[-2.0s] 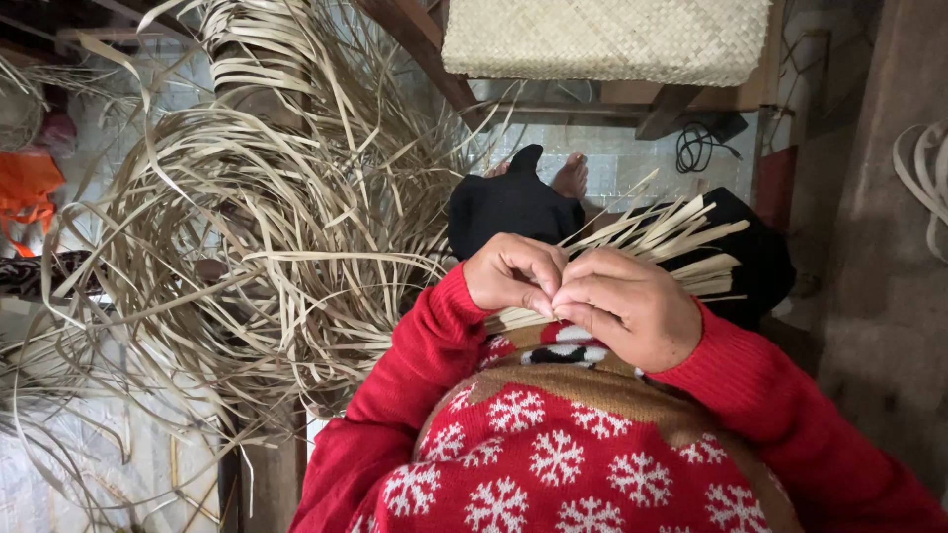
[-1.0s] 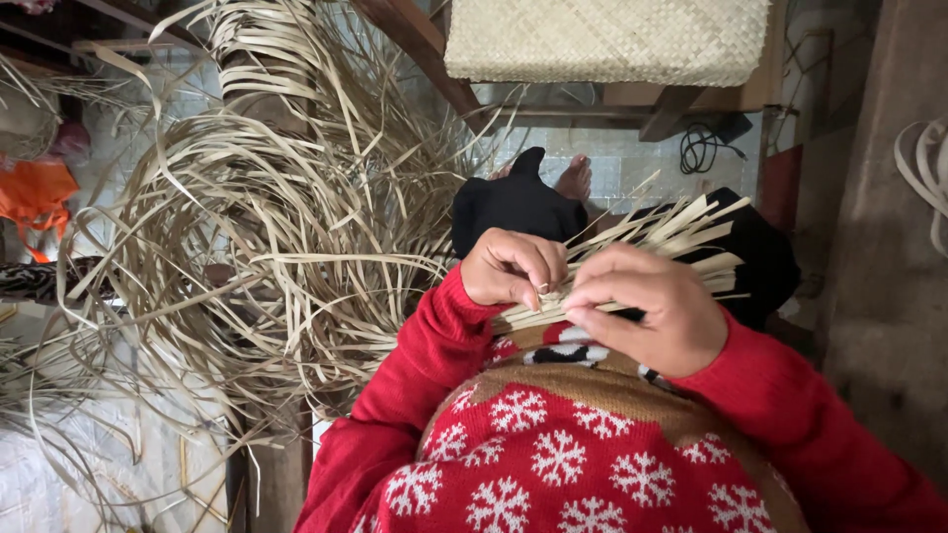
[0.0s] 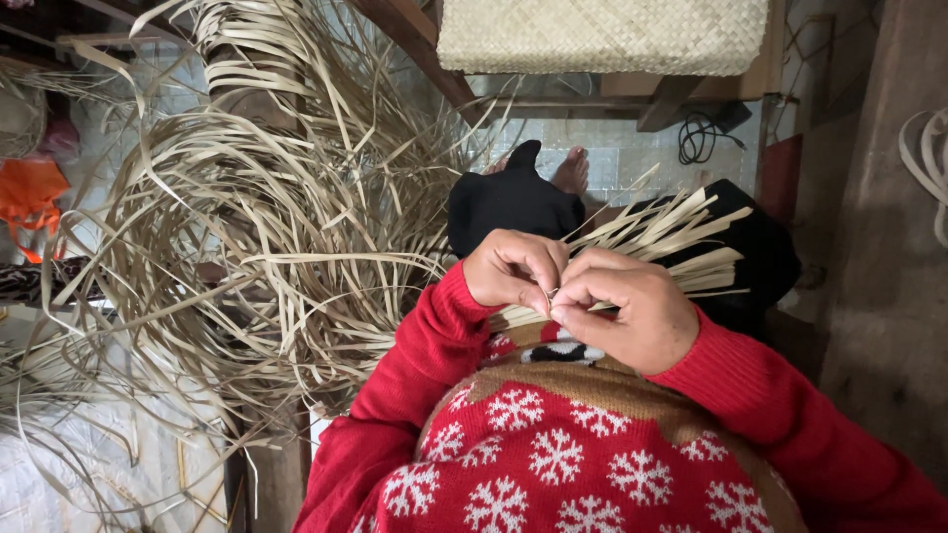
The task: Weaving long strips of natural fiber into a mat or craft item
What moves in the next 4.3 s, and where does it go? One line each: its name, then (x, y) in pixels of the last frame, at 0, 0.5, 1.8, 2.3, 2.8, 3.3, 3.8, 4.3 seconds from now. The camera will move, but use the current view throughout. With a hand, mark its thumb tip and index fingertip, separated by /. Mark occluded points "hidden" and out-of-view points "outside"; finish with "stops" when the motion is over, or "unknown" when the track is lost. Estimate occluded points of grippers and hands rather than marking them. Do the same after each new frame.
single pale fiber strip: (551, 295) (554, 295) (557, 281) (549, 274) (554, 279) (559, 271) (564, 263) (548, 245)
left hand: (552, 318)/(551, 299) (546, 317)/(546, 298) (554, 300)/(548, 284) (545, 294)/(545, 276) (553, 300)/(552, 282) (550, 299)/(555, 281) (555, 248)/(564, 274) (550, 240)/(539, 259)
right hand: (556, 308)/(571, 319) (572, 296)/(578, 299) (562, 298)/(573, 302) (578, 289)/(558, 263) (569, 283)/(566, 285) (561, 284)/(547, 279) (576, 261)/(577, 258) (577, 261)/(580, 253)

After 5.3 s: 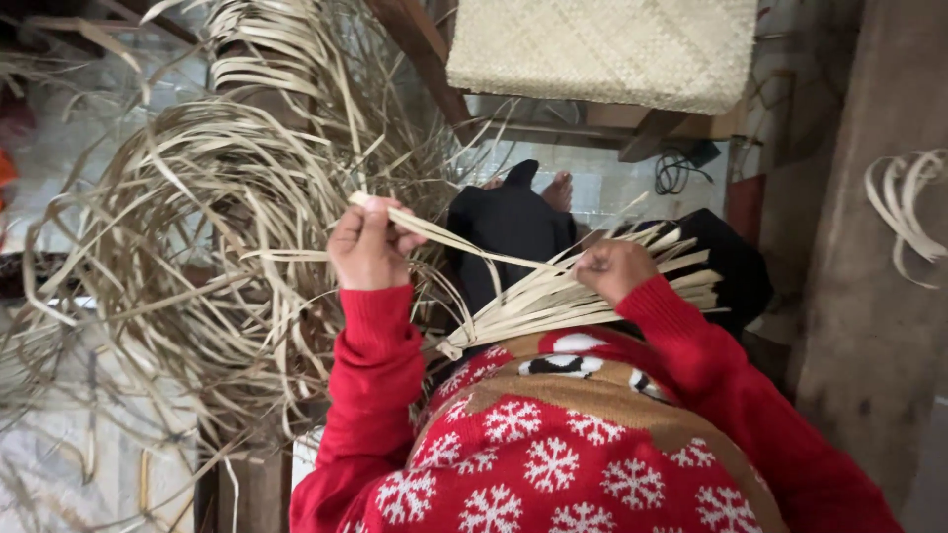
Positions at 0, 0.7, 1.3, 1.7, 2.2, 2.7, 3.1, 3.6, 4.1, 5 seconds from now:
tied bundle of long fiber strips: (555, 299) (555, 299) (586, 285) (579, 287) (560, 293) (585, 291) (601, 283) (549, 293) (542, 295) (570, 295)
small bunch of curled fiber offcuts: (898, 200) (898, 200) (898, 200) (898, 200) (898, 200) (898, 200) (898, 200) (743, 165) hidden hidden
single pale fiber strip: (452, 240) (445, 214) (621, 188) (647, 202) (845, 178) outside hidden hidden hidden hidden
left hand: (379, 204)/(390, 206) (358, 198)/(377, 173) (524, 289)/(527, 288) (509, 289)/(520, 289) (501, 278)/(507, 287) (496, 279)/(506, 272) (519, 318)/(518, 287) (459, 365)/(448, 332) (440, 382)/(428, 356) (541, 215)/(551, 209)
right hand: (575, 274)/(581, 268) (656, 198)/(659, 193) (681, 156)/(685, 163) (696, 169)/(715, 162) (661, 241)/(659, 236) outside (858, 231)/(929, 208) (745, 188)/(767, 202) (615, 190)/(617, 175) (556, 253)/(560, 238)

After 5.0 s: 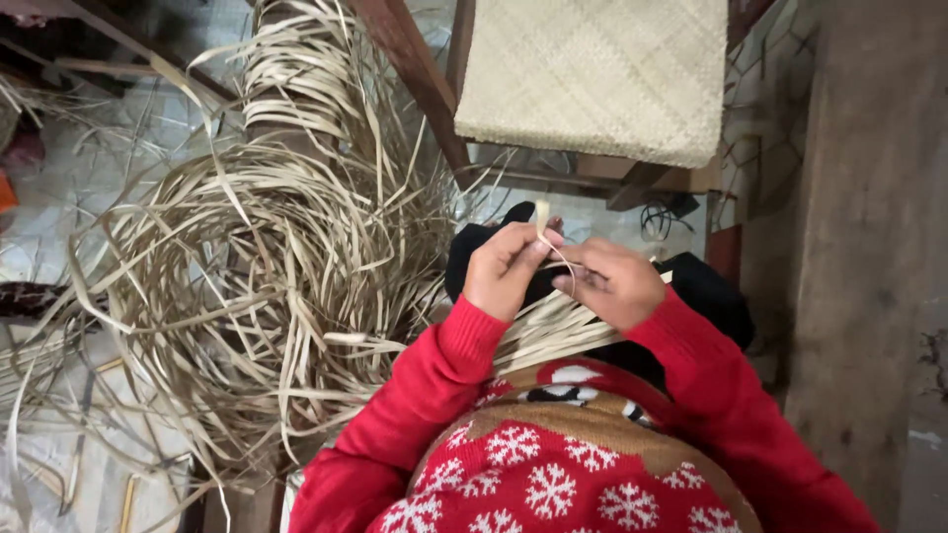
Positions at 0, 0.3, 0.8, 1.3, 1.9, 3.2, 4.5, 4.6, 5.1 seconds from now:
single pale fiber strip: (545, 234) (564, 251) (491, 218) (553, 210) (523, 195) (554, 206) (416, 262) (435, 245) (435, 245)
single pale fiber strip: hidden hidden hidden hidden hidden hidden (643, 232) (648, 233) (613, 265)
left hand: (549, 246)/(558, 241) (560, 260)/(571, 260) (524, 256)/(530, 237) (553, 268)/(561, 268) (565, 264)/(565, 252) (565, 265)/(569, 261) (414, 258)/(389, 207) (419, 253)/(390, 210) (616, 275)/(614, 255)
right hand: (560, 283)/(564, 269) (570, 265)/(574, 247) (614, 237)/(617, 235) (617, 262)/(609, 245) (596, 256)/(600, 242) (626, 258)/(620, 247) (634, 232)/(636, 231) (632, 234)/(635, 235) (602, 271)/(616, 263)

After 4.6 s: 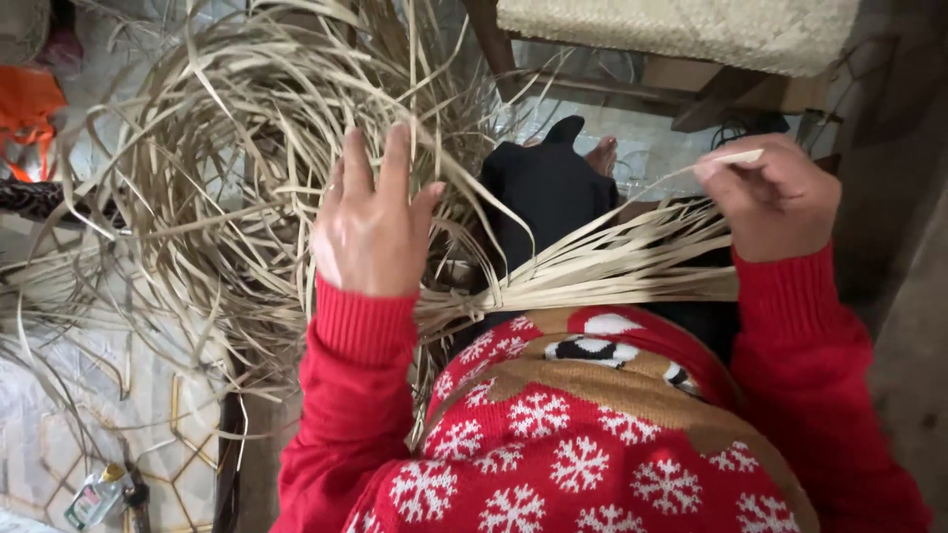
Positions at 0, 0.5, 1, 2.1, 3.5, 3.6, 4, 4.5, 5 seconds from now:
single pale fiber strip: (726, 160) (673, 200) (602, 202) (631, 222) (614, 199) (616, 200) (622, 220) (619, 228) (622, 215)
left hand: (438, 174)/(402, 120) (676, 213)/(678, 187) (598, 196)/(605, 201) (625, 226)/(623, 226) (612, 205)/(627, 227) (614, 208)/(622, 230) (618, 229)/(622, 215) (611, 228)/(616, 217) (620, 219)/(621, 218)
right hand: (704, 161)/(708, 162) (658, 206)/(677, 197) (637, 223)/(642, 215) (639, 233)/(640, 231) (647, 213)/(647, 194) (639, 214)/(641, 195) (632, 212)/(631, 213) (632, 223)/(635, 223) (632, 216)/(628, 212)

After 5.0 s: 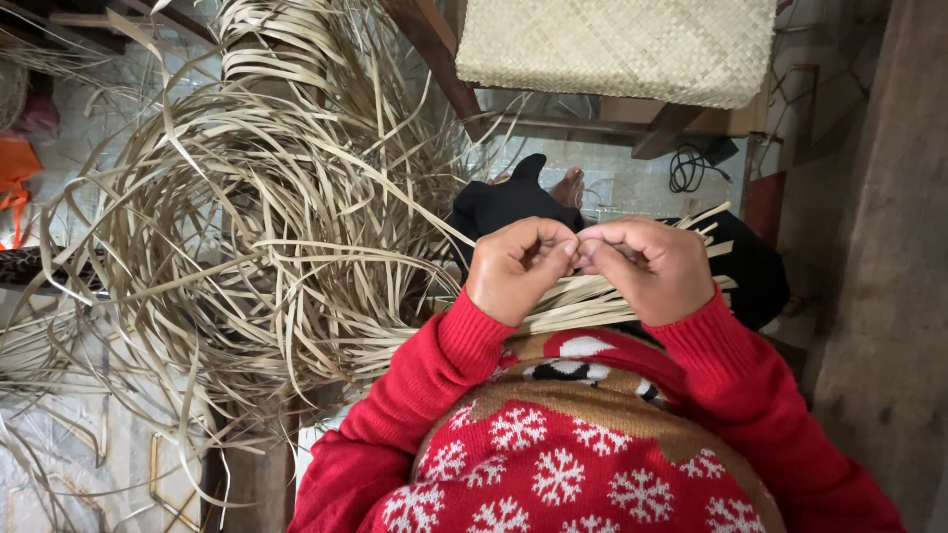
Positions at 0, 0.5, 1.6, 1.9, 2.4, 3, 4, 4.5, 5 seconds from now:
single pale fiber strip: (576, 244) (585, 252) (566, 275) (566, 277) (552, 274) (554, 275) (570, 252) stops
left hand: (576, 248)/(577, 247) (580, 255)/(575, 238) (560, 279)/(568, 279) (561, 277)/(567, 279) (550, 274)/(556, 276) (553, 277)/(559, 278) (568, 253)/(575, 259) (561, 248)/(570, 256) (563, 254)/(565, 255)
right hand: (585, 245)/(581, 242) (594, 244)/(595, 246) (572, 277)/(574, 287) (575, 278)/(576, 288) (568, 272)/(565, 272) (566, 276)/(566, 276) (584, 254)/(579, 251) stops

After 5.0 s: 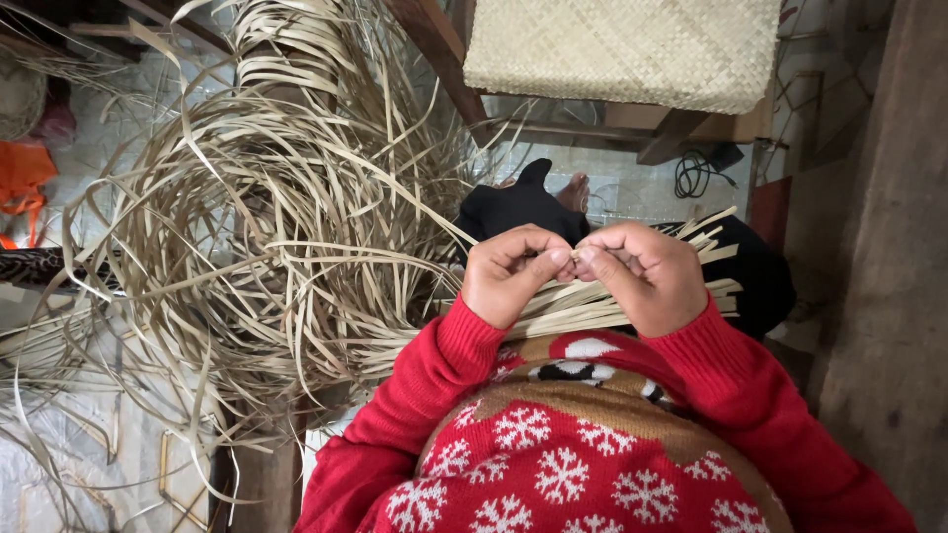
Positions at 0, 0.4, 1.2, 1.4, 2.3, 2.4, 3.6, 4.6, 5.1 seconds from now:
single pale fiber strip: (573, 255) (575, 248) (575, 263) (580, 257) (450, 258) (426, 274) (385, 252) (522, 304) (420, 295)
left hand: (566, 254)/(569, 255) (564, 247)/(567, 249) (572, 258)/(575, 257) (566, 257)/(568, 257) (368, 253)/(378, 256) (329, 283)/(334, 286) (299, 264)/(309, 261) (509, 279)/(509, 282) (471, 282)/(458, 277)
right hand: (585, 251)/(578, 250) (590, 249)/(586, 246) (585, 253)/(583, 259) (602, 240)/(596, 246) (605, 233)/(602, 238) (581, 242)/(584, 241) (539, 278)/(524, 265) (520, 268)/(528, 269) (625, 139)/(616, 118)

